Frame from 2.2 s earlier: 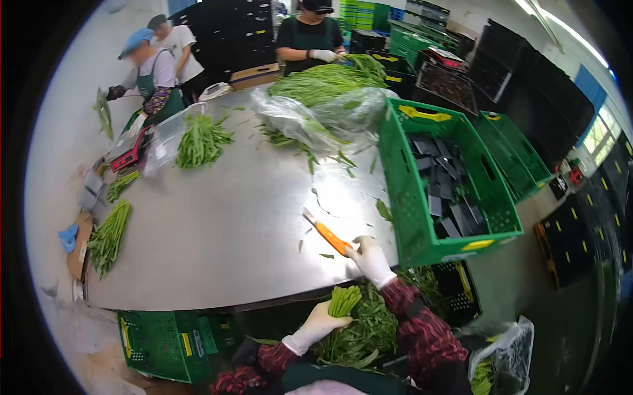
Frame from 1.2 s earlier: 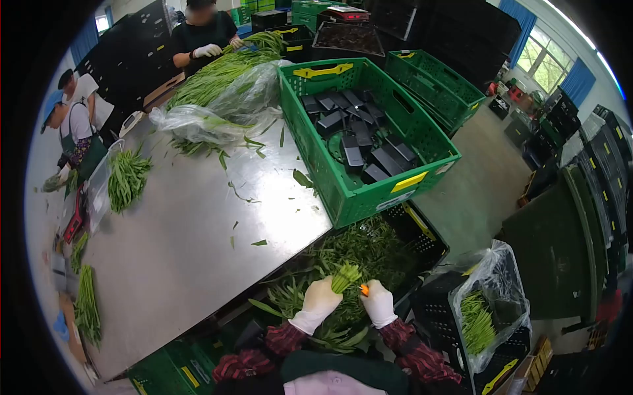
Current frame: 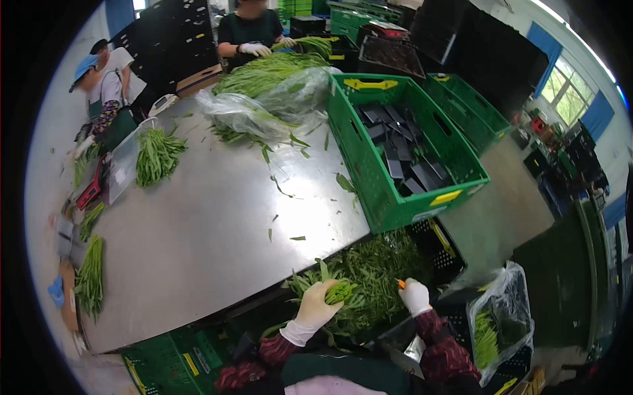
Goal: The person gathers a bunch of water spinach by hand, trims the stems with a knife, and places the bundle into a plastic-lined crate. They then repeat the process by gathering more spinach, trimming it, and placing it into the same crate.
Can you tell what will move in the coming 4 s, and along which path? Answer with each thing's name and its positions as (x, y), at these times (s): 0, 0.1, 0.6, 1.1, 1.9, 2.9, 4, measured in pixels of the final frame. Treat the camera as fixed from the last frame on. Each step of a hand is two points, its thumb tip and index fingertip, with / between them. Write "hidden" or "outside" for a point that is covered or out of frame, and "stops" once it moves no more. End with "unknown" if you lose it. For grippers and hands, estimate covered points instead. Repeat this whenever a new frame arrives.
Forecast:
orange utility knife: (402, 284) (385, 274) (318, 207) stops
bunch of water spinach: (334, 294) (330, 293) (322, 290) (386, 308) (441, 302) (411, 292) (420, 294)
left hand: (344, 301)/(338, 284) (340, 300)/(334, 284) (352, 308)/(351, 298) (408, 340)/(415, 326) (404, 296)/(425, 262) (427, 300)/(432, 299) (383, 274)/(384, 269)
right hand: (395, 287)/(402, 286) (381, 277)/(389, 275) (335, 304)/(350, 304) (415, 346)/(411, 349) (464, 335)/(461, 331) (424, 306)/(419, 303) (425, 311)/(427, 300)

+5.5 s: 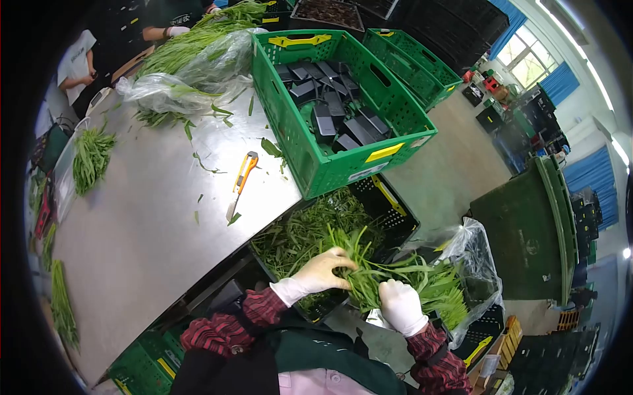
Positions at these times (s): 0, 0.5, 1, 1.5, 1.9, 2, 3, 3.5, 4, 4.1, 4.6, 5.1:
bunch of water spinach: (386, 281) (391, 287) (399, 286) (392, 289) (392, 284) (389, 282) (404, 284) (416, 280) (404, 278) (403, 277) (406, 280) (415, 278)
left hand: (346, 280)/(351, 264) (336, 260)/(337, 236) (309, 250)/(311, 237) (311, 239)/(315, 237) (374, 274)/(364, 268) (374, 272)/(374, 271) (312, 248)/(321, 230) (338, 277)/(347, 272) (355, 263)/(362, 263) (352, 260)/(347, 267) (322, 254)/(323, 260) (343, 264)/(366, 257)
right hand: (388, 295)/(389, 296) (401, 297)/(402, 297) (416, 297)/(415, 298) (402, 306)/(404, 295) (393, 301)/(390, 284) (388, 301)/(386, 285) (407, 301)/(403, 286) (423, 297)/(415, 288) (409, 297)/(403, 284) (407, 298)/(402, 287) (412, 298)/(405, 282) (416, 297)/(411, 281)

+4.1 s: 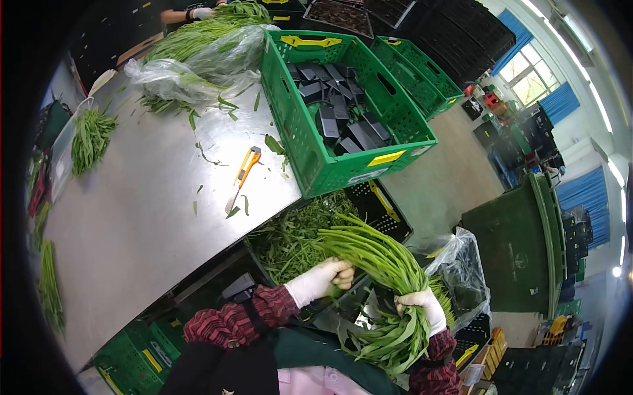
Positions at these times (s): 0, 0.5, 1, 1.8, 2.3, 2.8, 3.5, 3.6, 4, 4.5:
bunch of water spinach: (400, 278) (402, 282) (411, 280) (412, 283) (409, 284) (397, 287) (386, 288) (382, 287) stops
left hand: (350, 260)/(345, 266) (319, 253)/(320, 259) (342, 263)/(365, 257) (361, 280)/(373, 268) (332, 253)/(330, 247) (323, 236)/(319, 229) (332, 256)/(334, 232) (348, 272)/(353, 253) (330, 240)/(327, 238) (322, 239)/(317, 240)
right hand: (403, 299)/(398, 288) (407, 299)/(401, 283) (412, 298)/(407, 282) (412, 301)/(407, 277) (409, 308)/(406, 281) (397, 312)/(396, 291) (401, 303)/(403, 300) (400, 301)/(401, 300) stops

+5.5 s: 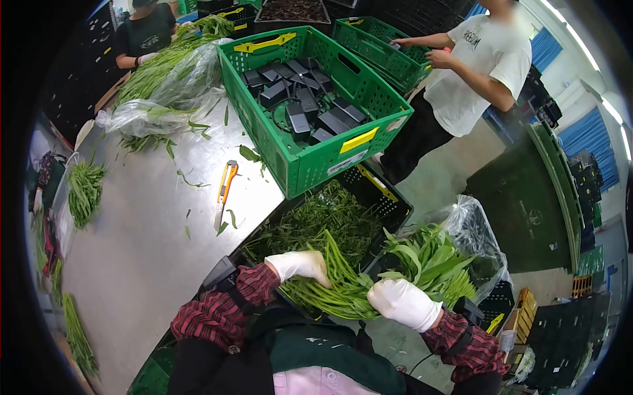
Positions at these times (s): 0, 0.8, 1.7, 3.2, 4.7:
bunch of water spinach: (368, 294) (370, 296) (371, 298) (377, 280) (409, 265)
left hand: (329, 284)/(320, 279) (353, 284)/(340, 273) (330, 255)/(326, 255) (294, 224)/(294, 224) (324, 239)/(318, 234)
right hand: (381, 302)/(382, 298) (384, 303)/(386, 299) (387, 308)/(388, 304) (403, 297)/(406, 289) (418, 297)/(414, 277)

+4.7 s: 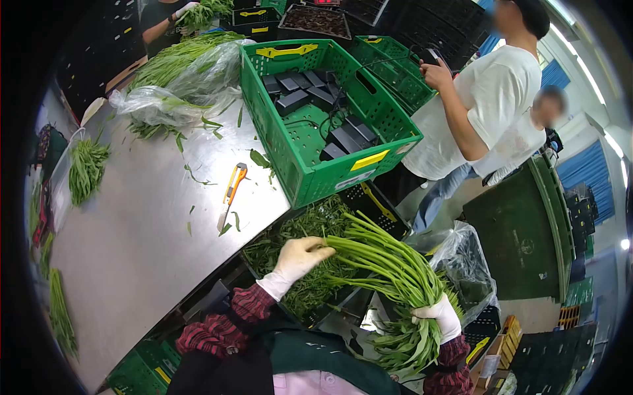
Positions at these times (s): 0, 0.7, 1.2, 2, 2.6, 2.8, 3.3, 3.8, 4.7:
bunch of water spinach: (408, 282) (416, 291) (430, 280) (355, 287) (346, 296) (341, 288) (349, 274) (308, 279) (341, 276)
left hand: (329, 252)/(323, 246) (315, 241)/(317, 246) (352, 277)/(354, 278) (352, 254)/(369, 236) (338, 264)/(364, 270) (342, 266)/(355, 252) (356, 291)/(352, 279) (346, 303)/(344, 293) (348, 316)/(350, 313)
right hand: (415, 312)/(412, 294) (416, 312)/(413, 295) (424, 303)/(424, 285) (364, 311)/(367, 308) (365, 323)/(364, 318) (351, 322)/(357, 315) (378, 263)/(389, 262) (360, 312)/(378, 284) (332, 325)/(331, 318)

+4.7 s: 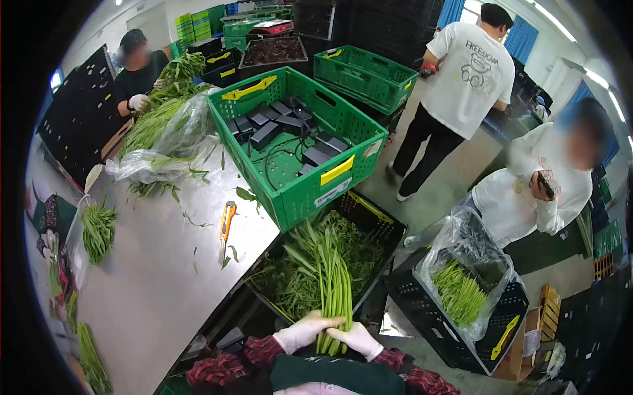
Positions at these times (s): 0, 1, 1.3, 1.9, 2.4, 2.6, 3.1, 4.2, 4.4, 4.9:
bunch of water spinach: (331, 281) (326, 287) (325, 290) (337, 272) (331, 275) (335, 274) (342, 281) (325, 271) (330, 269) (323, 265)
left hand: (342, 319)/(347, 316) (324, 309)/(331, 306) (336, 333)/(340, 320) (339, 332)/(336, 327) (333, 333)/(329, 333) (331, 336)/(328, 333) (332, 340)/(330, 337) (329, 327)/(323, 319) (330, 324)/(324, 317) (325, 310)/(324, 306)
right hand: (330, 330)/(331, 324) (329, 314)/(326, 311) (316, 341)/(326, 323) (349, 296)/(350, 276) (366, 264)/(376, 246) (373, 249)/(374, 251) (394, 247)/(393, 249) (338, 292)/(346, 267) (335, 294)/(340, 284) (357, 277)/(367, 259)

